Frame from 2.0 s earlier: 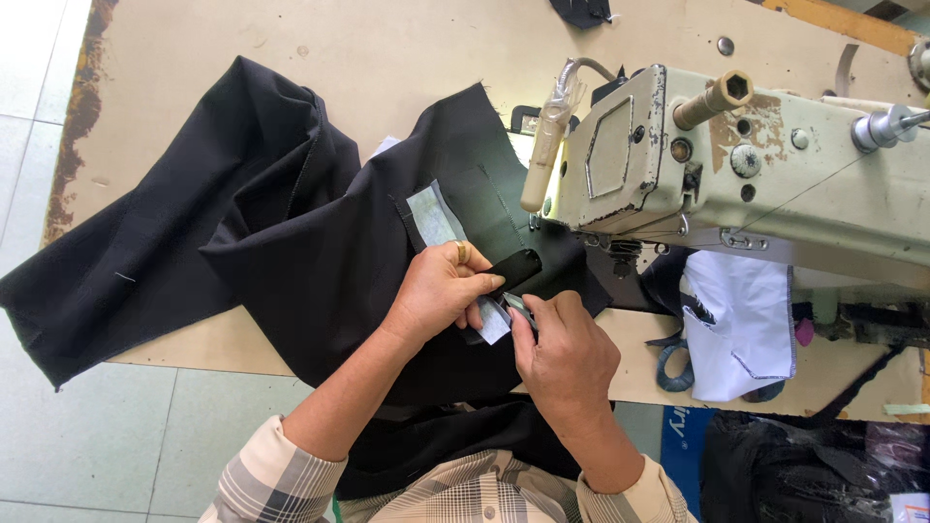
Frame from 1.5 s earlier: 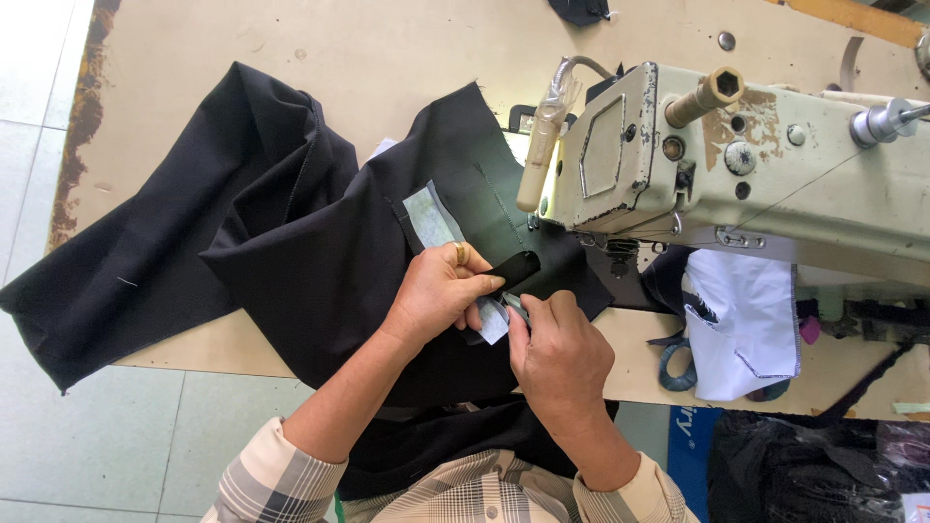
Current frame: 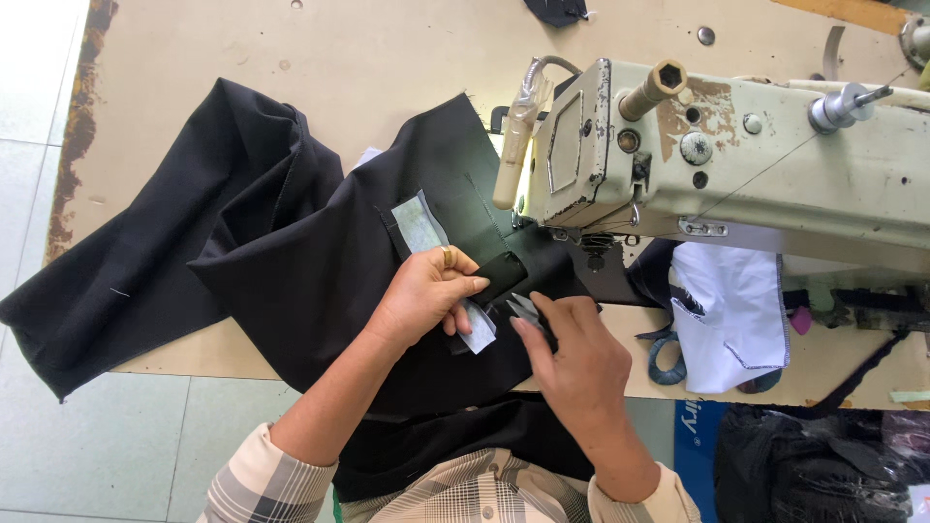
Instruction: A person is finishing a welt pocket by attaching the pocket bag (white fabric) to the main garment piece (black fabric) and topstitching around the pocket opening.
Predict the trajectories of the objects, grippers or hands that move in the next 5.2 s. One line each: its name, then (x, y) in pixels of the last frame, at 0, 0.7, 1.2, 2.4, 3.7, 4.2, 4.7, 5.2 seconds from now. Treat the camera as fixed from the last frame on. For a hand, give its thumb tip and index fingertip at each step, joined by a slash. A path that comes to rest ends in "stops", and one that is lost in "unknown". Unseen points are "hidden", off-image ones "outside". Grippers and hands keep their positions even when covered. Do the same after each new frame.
black thread snips: (530, 314) (508, 316) (507, 315) (502, 371) (508, 320) (517, 361) (497, 367) (534, 316)
left hand: (481, 284)/(477, 275) (483, 287)/(476, 279) (482, 288)/(477, 278) (478, 291)/(469, 294) (481, 295)/(477, 287) (481, 297)/(480, 284) (483, 276)/(468, 282) (488, 284)/(477, 286)
right hand: (523, 319)/(535, 299) (501, 317)/(514, 304) (501, 313)/(510, 305) (506, 349)/(497, 322) (502, 316)/(514, 312) (508, 344)/(515, 329) (505, 341)/(494, 319) (525, 322)/(538, 301)

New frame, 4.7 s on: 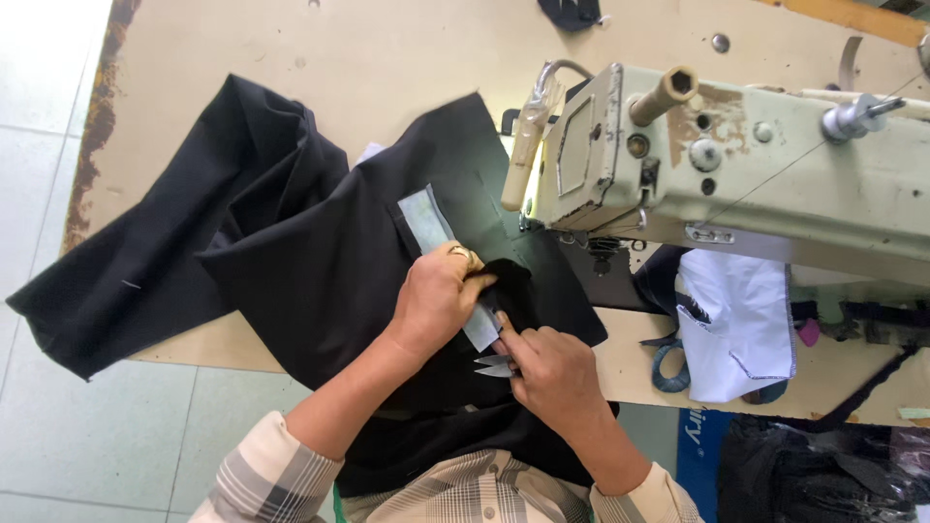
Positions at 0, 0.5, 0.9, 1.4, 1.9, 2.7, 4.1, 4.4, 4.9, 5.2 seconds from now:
black garment piece with welt strips: (340, 273) (342, 277) (339, 275) (338, 277) (345, 283) (339, 287) (345, 292) stops
black thread snips: (501, 368) (539, 318) (512, 320) (509, 313) (526, 304) (509, 386) (515, 353) (513, 352) (511, 344) (509, 341)
left hand: (490, 277)/(475, 283) (494, 284)/(484, 286) (492, 282)/(483, 280) (489, 288)/(482, 279) (495, 285)/(489, 275) (474, 312)/(470, 316) (489, 290)/(474, 305) stops
right hand: (510, 342)/(499, 319) (530, 324)/(544, 303) (509, 319)/(519, 308) (506, 312)/(517, 308) (522, 297)/(530, 294) (525, 357)/(501, 332) (526, 325)/(491, 354) (526, 323)/(491, 351) (524, 316)/(491, 344) (513, 312)/(495, 343)

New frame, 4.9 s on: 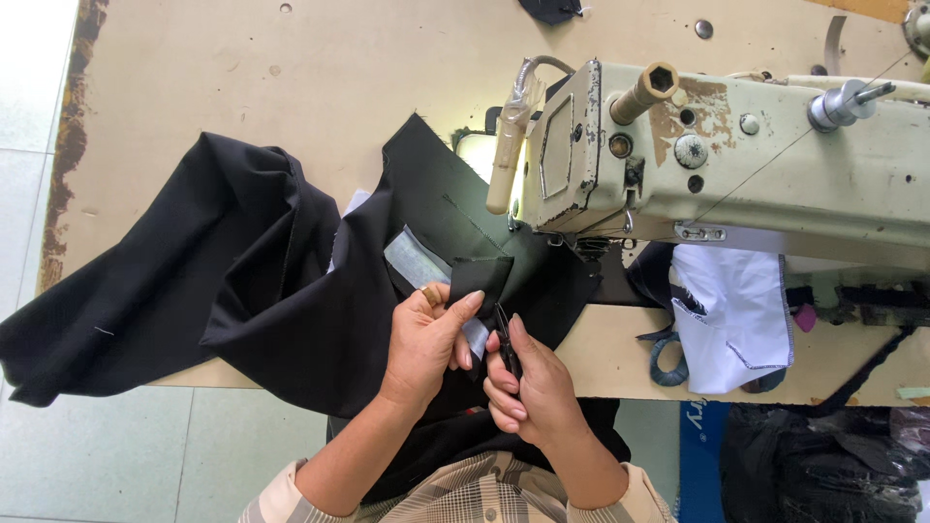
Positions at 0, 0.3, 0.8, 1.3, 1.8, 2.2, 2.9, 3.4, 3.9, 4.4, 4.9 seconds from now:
black thread snips: (507, 346) (504, 343) (516, 382) (513, 379) (525, 370) (509, 361) (504, 359) (508, 352) stops
left hand: (480, 294)/(471, 307) (480, 297)/(468, 306) (488, 313)/(474, 308) (484, 294)/(479, 295) (478, 298)/(468, 306) (478, 301)/(466, 313) (472, 297)/(462, 307) (469, 297)/(456, 307) (474, 290)/(459, 299) stops
right hand: (519, 316)/(487, 346) (508, 313)/(490, 346) (536, 345)/(499, 320) (527, 372)/(498, 319) (525, 332)/(490, 356) (506, 329)/(476, 362) (500, 327)/(472, 362) (508, 322)/(480, 353) (511, 319)/(482, 351) (508, 318)/(482, 348) (500, 314)/(474, 343)

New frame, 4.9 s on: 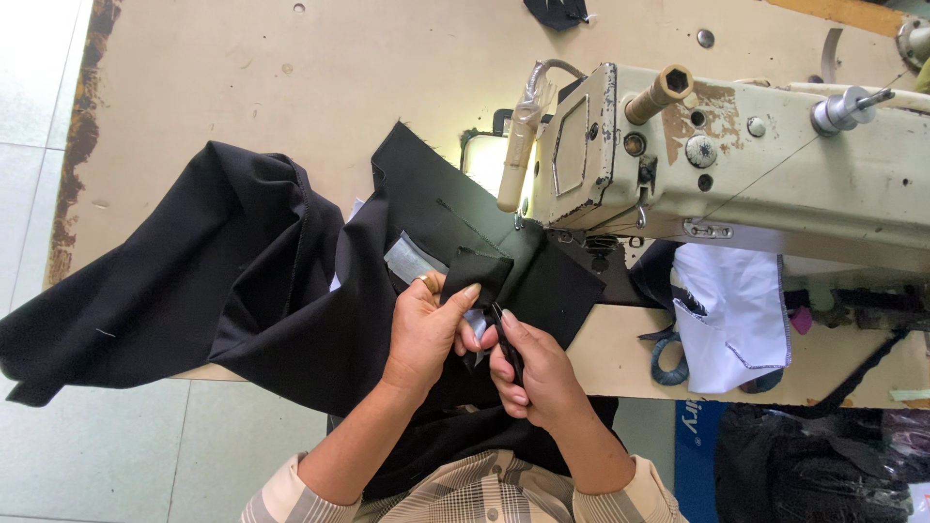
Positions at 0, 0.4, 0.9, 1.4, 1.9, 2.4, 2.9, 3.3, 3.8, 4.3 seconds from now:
black thread snips: (510, 346) (511, 344) (514, 346) (513, 342) (542, 339) (528, 375) (526, 370) (540, 366) (520, 360) (514, 349)
left hand: (476, 286)/(467, 293) (475, 287)/(465, 293) (474, 285)/(464, 294) (476, 285)/(465, 294) (479, 297)/(470, 304) (490, 322)/(480, 328) (491, 306)/(481, 287) (490, 307)/(485, 305) (488, 302)/(484, 309) (487, 303)/(478, 314)
right hand: (505, 312)/(479, 341) (508, 310)/(482, 341) (513, 311)/(487, 342) (510, 309)/(485, 338) (542, 305)/(513, 323) (543, 369)/(507, 326) (544, 371)/(507, 322) (552, 330)/(511, 361) (524, 325)/(490, 360) (520, 317)/(490, 349)

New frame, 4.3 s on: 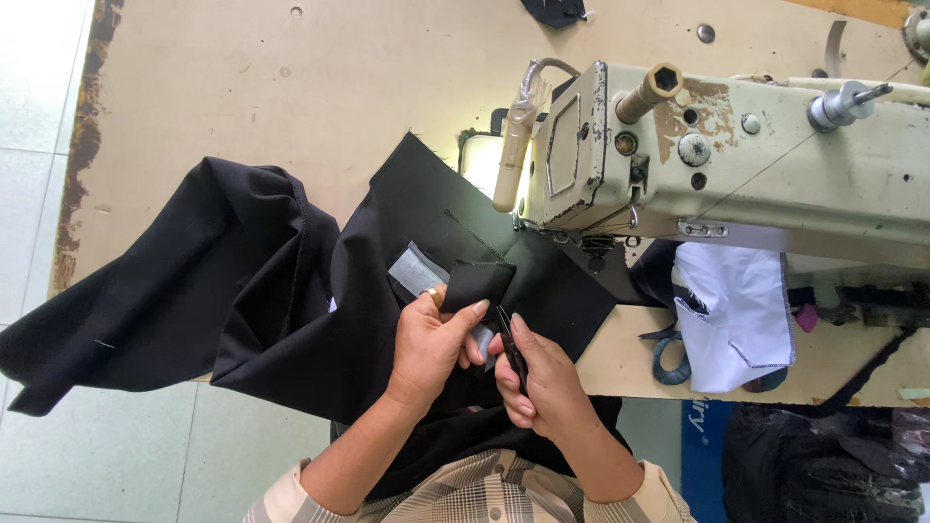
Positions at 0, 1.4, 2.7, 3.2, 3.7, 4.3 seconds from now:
black thread snips: (513, 349) (512, 385) (506, 362) (501, 354) (520, 336) (521, 371)
left hand: (485, 303)/(475, 314) (439, 287)/(456, 285) (461, 288)/(460, 312) (460, 287)/(460, 309) (483, 297)/(488, 327) (489, 303)/(480, 306)
right hand: (519, 316)/(489, 349) (489, 378)/(501, 327) (504, 321)/(474, 353) (502, 313)/(477, 341) (534, 314)/(509, 333) (520, 359)/(501, 315)

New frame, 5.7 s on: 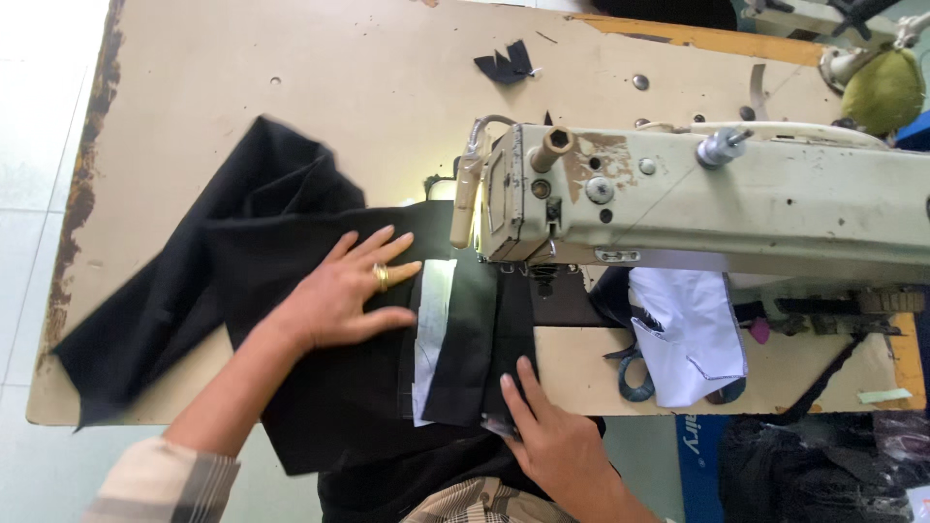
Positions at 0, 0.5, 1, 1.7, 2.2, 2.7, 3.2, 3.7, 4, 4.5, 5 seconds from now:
black garment piece with welt strips: (317, 298) (329, 281) (332, 284) (333, 289) (333, 293) (332, 292) (328, 293) (328, 289) (339, 265) stops
black thread snips: (504, 426) (597, 285) (599, 301) stops
left hand: (418, 325)/(419, 268) (430, 331)/(461, 309) (459, 335)/(471, 309) (466, 332)/(474, 312) (463, 334)/(473, 309) (454, 324)/(460, 314) (460, 330)/(466, 313) (454, 333)/(470, 315) (466, 300)/(480, 281) stops
right hand: (508, 423)/(500, 377) (566, 299)/(589, 269) (513, 261)/(529, 268) (498, 287)/(504, 290) (518, 283)/(523, 288) (517, 370)/(512, 366) (517, 344)/(495, 329) (485, 323)/(479, 296) (497, 287)/(491, 271) (497, 289)/(504, 286) (499, 298)/(510, 300)

